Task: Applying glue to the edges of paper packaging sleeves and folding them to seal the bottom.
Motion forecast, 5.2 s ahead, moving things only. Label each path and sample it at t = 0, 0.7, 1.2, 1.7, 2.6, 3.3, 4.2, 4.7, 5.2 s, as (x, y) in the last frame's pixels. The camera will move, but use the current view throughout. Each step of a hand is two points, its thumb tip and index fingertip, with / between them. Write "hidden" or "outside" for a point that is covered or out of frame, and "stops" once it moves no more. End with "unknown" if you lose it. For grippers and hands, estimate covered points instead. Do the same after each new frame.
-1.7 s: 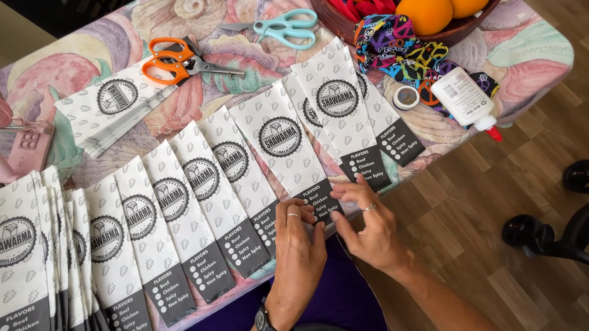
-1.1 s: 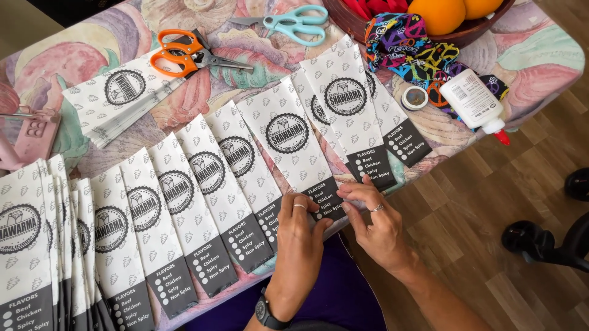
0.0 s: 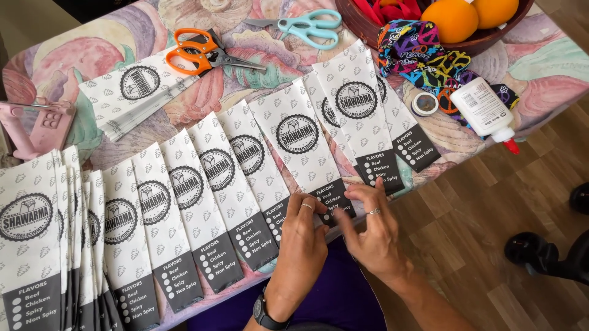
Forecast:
shawarma paper sleeve: (306, 151) (322, 136) (324, 134) (324, 134) (324, 134) (324, 134) (324, 134) (324, 134) hidden
shawarma paper sleeve: (256, 174) (258, 175) (263, 174) (273, 170) (275, 167) (277, 168) (275, 167) (273, 168) (312, 138)
shawarma paper sleeve: (226, 191) (226, 191) (226, 191) (226, 191) (226, 191) (226, 191) (226, 191) (226, 189) (264, 165)
left hand: (311, 235)/(322, 213) (288, 256)/(284, 242) (300, 250)/(295, 236) (303, 251)/(306, 245) (300, 241)/(295, 237) (297, 239)/(296, 223) (296, 239)/(296, 224) (283, 246)/(266, 226) (324, 240)/(298, 203)
right hand: (336, 210)/(348, 196) (346, 209)/(345, 188) (312, 237)/(307, 226) (329, 231)/(325, 223) (308, 230)/(317, 211) (327, 217)/(323, 214) (305, 232)/(319, 208) (309, 239)/(294, 226) (320, 231)/(320, 204)

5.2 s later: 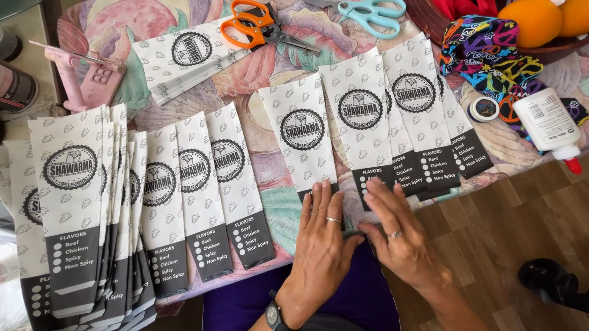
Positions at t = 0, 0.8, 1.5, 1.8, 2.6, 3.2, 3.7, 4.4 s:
shawarma paper sleeve: (307, 150) (305, 158) (306, 157) (306, 157) (304, 156) (304, 155) (303, 158) (347, 140)
left hand: (362, 234)/(341, 193) (322, 244)/(327, 239) (325, 232)/(317, 238) (315, 236)/(315, 232) (320, 232)/(315, 223) (315, 231)/(320, 220) (315, 234)/(315, 225) (312, 223)/(279, 194)
right hand: (360, 223)/(368, 196) (352, 232)/(350, 228) (347, 222)/(357, 229) (347, 221)/(344, 213) (338, 222)/(345, 214) (356, 212)/(347, 208) (360, 223)/(346, 219) (352, 227)/(355, 201)

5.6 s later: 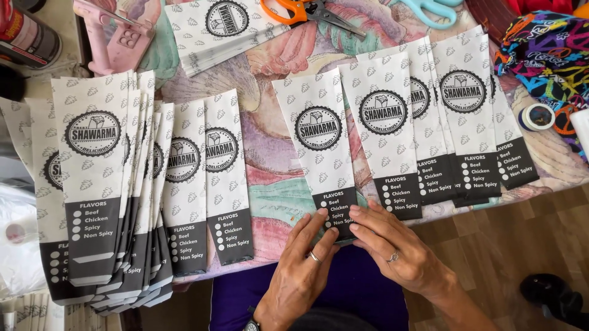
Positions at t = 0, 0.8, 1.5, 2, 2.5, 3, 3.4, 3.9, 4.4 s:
shawarma paper sleeve: (323, 152) (324, 151) (324, 151) (322, 151) (322, 151) (320, 152) (347, 148) (357, 144) (357, 144)
left hand: (336, 245)/(335, 230) (329, 238)/(329, 236) (322, 234)/(321, 232) (329, 231)/(320, 219) (333, 224)/(321, 210) (276, 230)/(266, 211) (292, 221)/(253, 194) (195, 241)/(188, 243) (210, 248)/(210, 267)
right hand: (354, 239)/(352, 227) (359, 233)/(357, 229) (357, 223)/(359, 215) (361, 222)/(359, 215) (354, 222)/(356, 211) (361, 232)/(350, 220) (352, 241)/(361, 208) (245, 277)/(229, 239) (263, 273)/(250, 236)

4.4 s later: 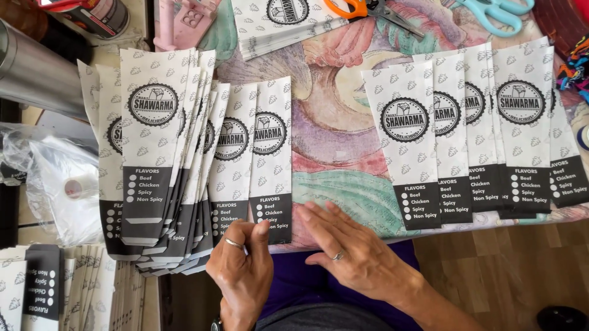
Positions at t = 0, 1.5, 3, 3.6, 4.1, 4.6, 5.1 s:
shawarma paper sleeve: (271, 160) (344, 148) (344, 149) (341, 152) (343, 150) (342, 151) (428, 137)
left hand: (262, 224)/(257, 243) (350, 241)/(351, 226) (335, 229)/(338, 220) (334, 230)/(339, 209) (335, 229)/(343, 208) (272, 196)/(241, 168) (274, 193)/(262, 164)
right hand: (303, 256)/(304, 217) (372, 238)/(372, 223) (371, 222)/(369, 217) (353, 227)/(367, 212) (355, 226)/(368, 210) (330, 250)/(329, 220) (402, 235)/(421, 197)

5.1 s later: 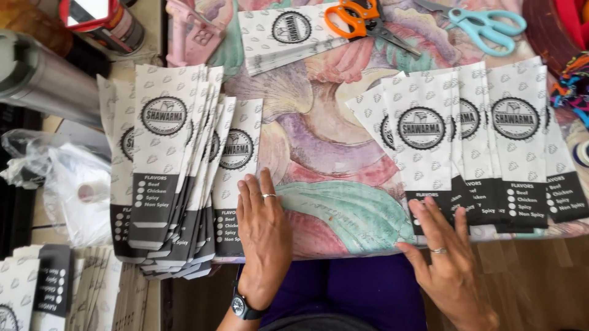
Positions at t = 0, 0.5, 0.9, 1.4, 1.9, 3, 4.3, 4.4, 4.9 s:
shawarma paper sleeve: (236, 174) (238, 171) (270, 171) (355, 165) stops
left hand: (275, 201)/(264, 172) (244, 200)/(249, 170) (281, 198)/(289, 167) (356, 197)/(375, 182) (351, 253)/(354, 238) (344, 241)/(340, 236) (349, 237)/(344, 230) (341, 237)/(343, 230) (367, 213)/(337, 173)
right hand: (398, 245)/(416, 207) (407, 242)/(423, 214) (410, 243)/(424, 219) (407, 248)/(409, 232) (375, 250)/(377, 241) (370, 233)/(374, 224) (381, 231)/(379, 225) (389, 230)/(381, 222) (553, 166)/(543, 153)

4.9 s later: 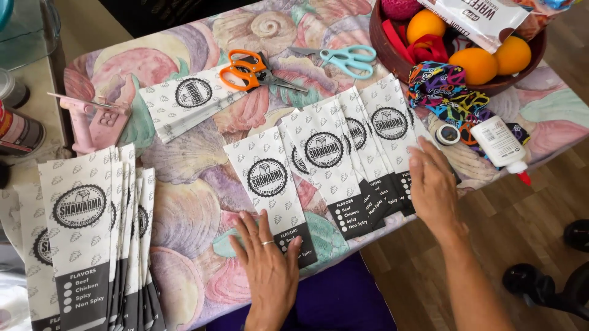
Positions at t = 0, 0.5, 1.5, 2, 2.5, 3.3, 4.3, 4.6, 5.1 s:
shawarma paper sleeve: (274, 197) (321, 175) hidden hidden hidden hidden hidden hidden hidden
stack of shawarma paper sleeves: (375, 153) (350, 166) (329, 173) (332, 172) (282, 188) (289, 194) (291, 190) (314, 197) (299, 218)
left hand: (297, 238)/(262, 212) (345, 213)/(304, 182) (333, 202)/(308, 178) (371, 228)/(331, 188) (296, 195)/(279, 171) (282, 201)/(269, 177) (288, 201)/(267, 209) (312, 215)/(295, 194) (255, 227)/(237, 196)
right hand: (415, 158)/(411, 148) (380, 181)/(392, 145) (341, 196)/(367, 130) (341, 191)/(366, 144) (356, 181)/(337, 159) (392, 176)/(412, 171) (461, 194)/(457, 194) (363, 246)/(401, 173) (352, 233)/(368, 182)

